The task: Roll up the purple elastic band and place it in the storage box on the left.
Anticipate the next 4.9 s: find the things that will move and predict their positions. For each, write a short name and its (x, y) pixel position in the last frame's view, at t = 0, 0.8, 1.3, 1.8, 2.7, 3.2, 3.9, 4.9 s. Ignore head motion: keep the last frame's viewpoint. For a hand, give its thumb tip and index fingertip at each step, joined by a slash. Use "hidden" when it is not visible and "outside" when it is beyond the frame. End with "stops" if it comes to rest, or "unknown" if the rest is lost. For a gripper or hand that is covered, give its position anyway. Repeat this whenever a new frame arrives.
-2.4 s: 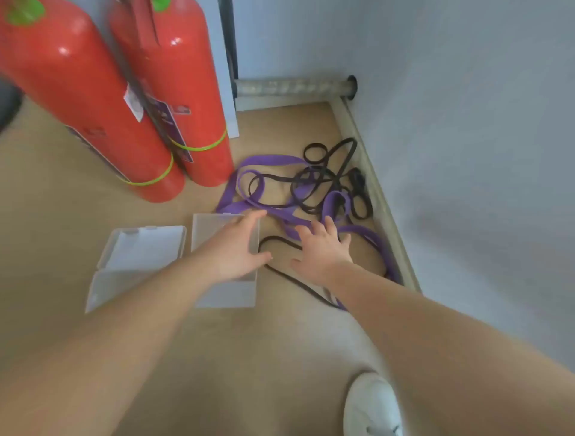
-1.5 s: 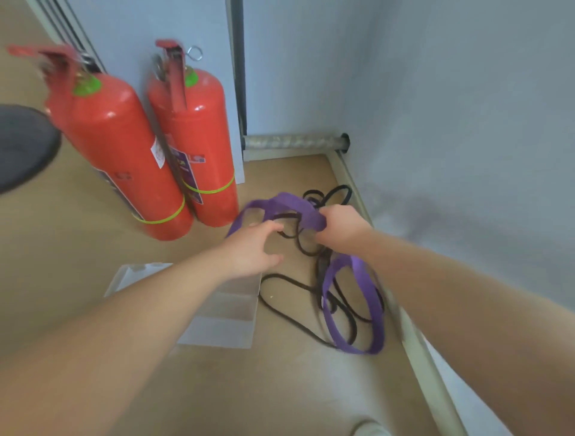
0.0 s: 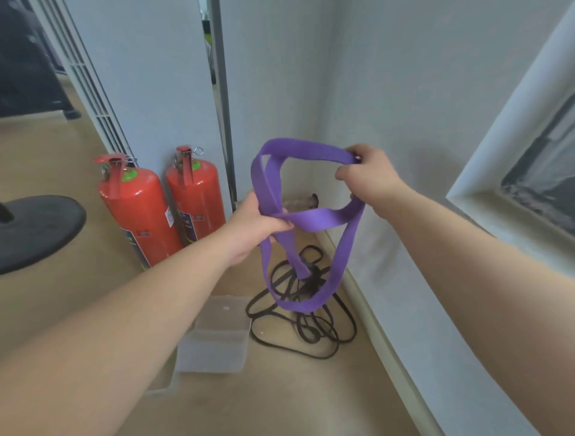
purple elastic band: (305, 216) (272, 253) (257, 223) (273, 246) (253, 232) (237, 250) (242, 267) (265, 276)
thin black elastic band: (304, 310) (304, 310) (304, 310) (304, 310) (310, 307) (309, 308) (304, 293) (308, 302)
left hand: (291, 227)/(281, 200) (291, 214)/(299, 212) (276, 179)/(284, 161) (293, 247)/(273, 174) (258, 186)/(242, 160) (254, 206)/(227, 174) (245, 255)/(233, 216) (275, 240)/(279, 232)
right hand: (343, 173)/(337, 163) (322, 184)/(301, 173) (295, 265)/(295, 255) (282, 211)/(284, 203) (294, 284)/(269, 243) (306, 273)/(301, 248) (345, 222)/(324, 210) (319, 215)/(316, 201)

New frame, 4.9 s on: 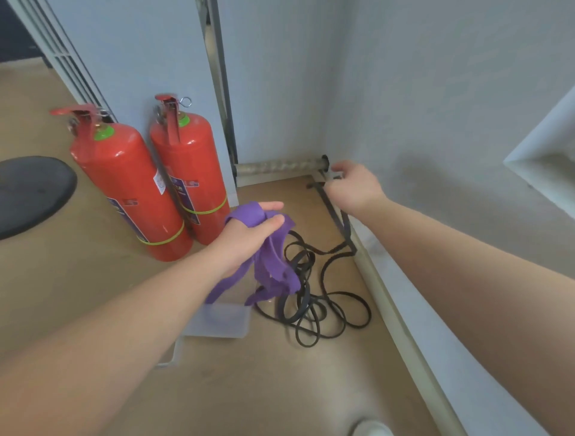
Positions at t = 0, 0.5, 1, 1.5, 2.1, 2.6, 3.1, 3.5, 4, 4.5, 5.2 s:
purple elastic band: (268, 256) (286, 258) (314, 235) (324, 195) (280, 280) (312, 286) (276, 322) (278, 307) (274, 309) (274, 308) (279, 333)
thin black elastic band: (316, 279) (309, 296) stops
clear plastic box with clear hinged lid: (218, 316) (218, 316) (218, 316) (218, 316) (218, 316) (218, 316) (218, 316) (218, 316) (218, 316) (218, 316) (214, 340)
left hand: (280, 215)/(285, 205) (304, 229)/(300, 235) (300, 244)/(295, 237) (264, 248)/(260, 241) (289, 234)/(289, 174) (209, 272)/(215, 263) (230, 258)/(244, 233) (211, 305)/(221, 285) (205, 275)/(206, 266) (224, 314)/(222, 312) (239, 363)/(233, 373)
right hand: (333, 184)/(329, 167) (298, 229)/(288, 219) (321, 178)/(312, 166) (367, 146)/(344, 123) (315, 227)/(301, 206) (346, 229)/(344, 203) (268, 264)/(247, 234) (301, 224)/(281, 218) (295, 252)/(278, 250) (296, 282)/(288, 281) (300, 321)/(293, 323)

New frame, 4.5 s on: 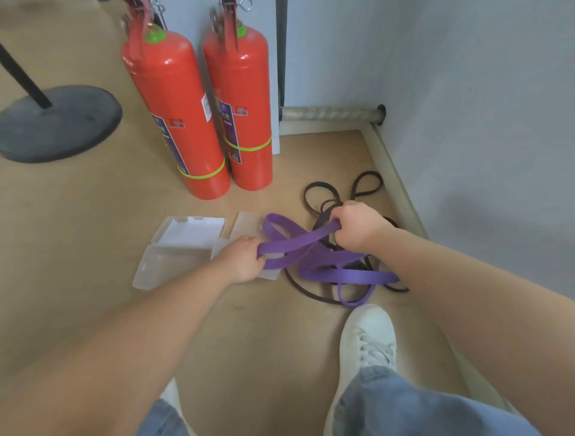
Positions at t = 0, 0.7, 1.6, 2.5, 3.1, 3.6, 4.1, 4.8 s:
purple elastic band: (314, 254) (319, 279) (318, 281) (331, 293) (343, 294) (346, 297) (364, 302) (354, 310)
clear plastic box with clear hinged lid: (247, 241) (256, 272) (259, 354) stops
left hand: (262, 253)/(259, 252) (274, 302)/(267, 310) (296, 259)/(297, 255) (303, 264)/(303, 248) (329, 245)/(326, 220) (338, 237)/(332, 225) (339, 237)/(342, 235) (334, 274)/(345, 256)
right hand: (342, 229)/(333, 228) (344, 269)/(335, 271) (305, 282)/(298, 243) (315, 253)/(312, 239) (322, 226)/(323, 217) (327, 221)/(327, 214) (353, 248)/(353, 231) (337, 270)/(323, 260)

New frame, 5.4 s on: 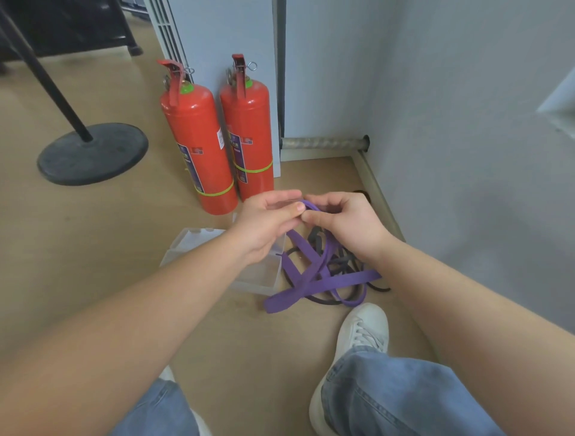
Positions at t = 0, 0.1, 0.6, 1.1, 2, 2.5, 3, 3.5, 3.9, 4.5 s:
purple elastic band: (314, 265) (313, 265) (317, 268) (312, 271) (311, 268) (308, 252) (311, 259) (310, 250) (317, 253) (312, 253)
left hand: (301, 209)/(301, 197) (301, 210)/(300, 197) (302, 207)/(302, 211) (309, 224)/(305, 219) (309, 222)/(304, 222) (301, 202)/(310, 202) (304, 228)/(303, 213) (298, 205)/(303, 196) (301, 217)/(304, 204) (306, 218)/(307, 203)
right hand: (305, 214)/(303, 200) (304, 214)/(304, 200) (311, 221)/(296, 211) (305, 238)/(290, 222) (299, 236)/(291, 225) (302, 220)/(300, 203) (304, 227)/(301, 218) (304, 210)/(299, 208) (305, 214)/(303, 211) (309, 211)/(304, 194)

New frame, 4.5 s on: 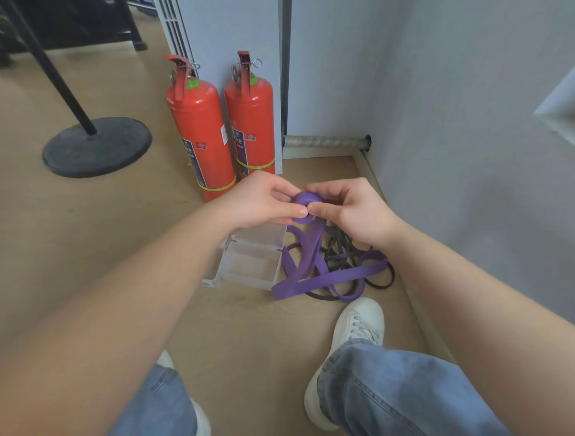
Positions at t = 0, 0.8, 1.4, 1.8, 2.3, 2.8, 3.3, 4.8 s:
purple elastic band: (312, 246) (313, 247) (311, 233) (293, 226) (313, 221) (308, 204) (322, 215) (332, 201)
left hand: (306, 212)/(307, 198) (308, 210)/(304, 196) (291, 186)/(301, 180) (282, 181)/(289, 172) (302, 174)/(303, 168) (291, 161)/(296, 144) (312, 169)/(311, 153) (307, 150)/(322, 144)
right hand: (310, 205)/(305, 188) (302, 207)/(297, 192) (303, 189)/(301, 171) (293, 186)/(296, 162) (309, 178)/(315, 163) (304, 157)/(308, 135) (321, 168)/(321, 152) (329, 156)/(320, 147)

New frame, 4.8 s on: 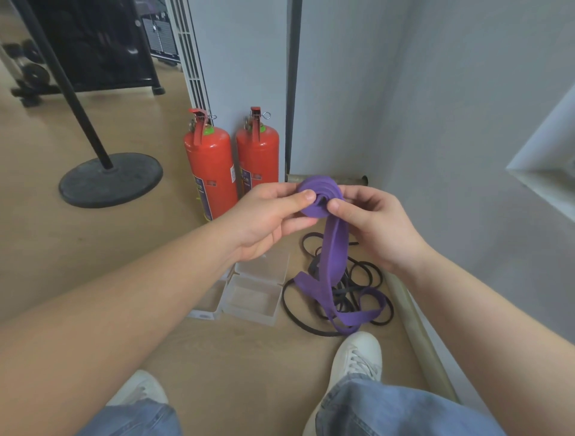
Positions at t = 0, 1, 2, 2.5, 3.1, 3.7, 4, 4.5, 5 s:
purple elastic band: (332, 241) (327, 259) (327, 261) (328, 261) (322, 269) (321, 259) (318, 267) (320, 263) (317, 261)
left hand: (311, 197)/(323, 191) (316, 233)/(316, 222) (311, 233)/(315, 223) (307, 227)/(313, 223) (309, 241)/(311, 231) (307, 227)/(310, 221) (309, 239)/(311, 230) (308, 232)/(313, 218) (307, 233)/(309, 226)
right hand: (330, 203)/(321, 193) (319, 231)/(320, 218) (321, 240)/(318, 221) (317, 234)/(318, 220) (311, 252)/(305, 227) (319, 232)/(316, 218) (314, 241)/(309, 231) (316, 249)/(310, 232) (319, 238)/(315, 230)

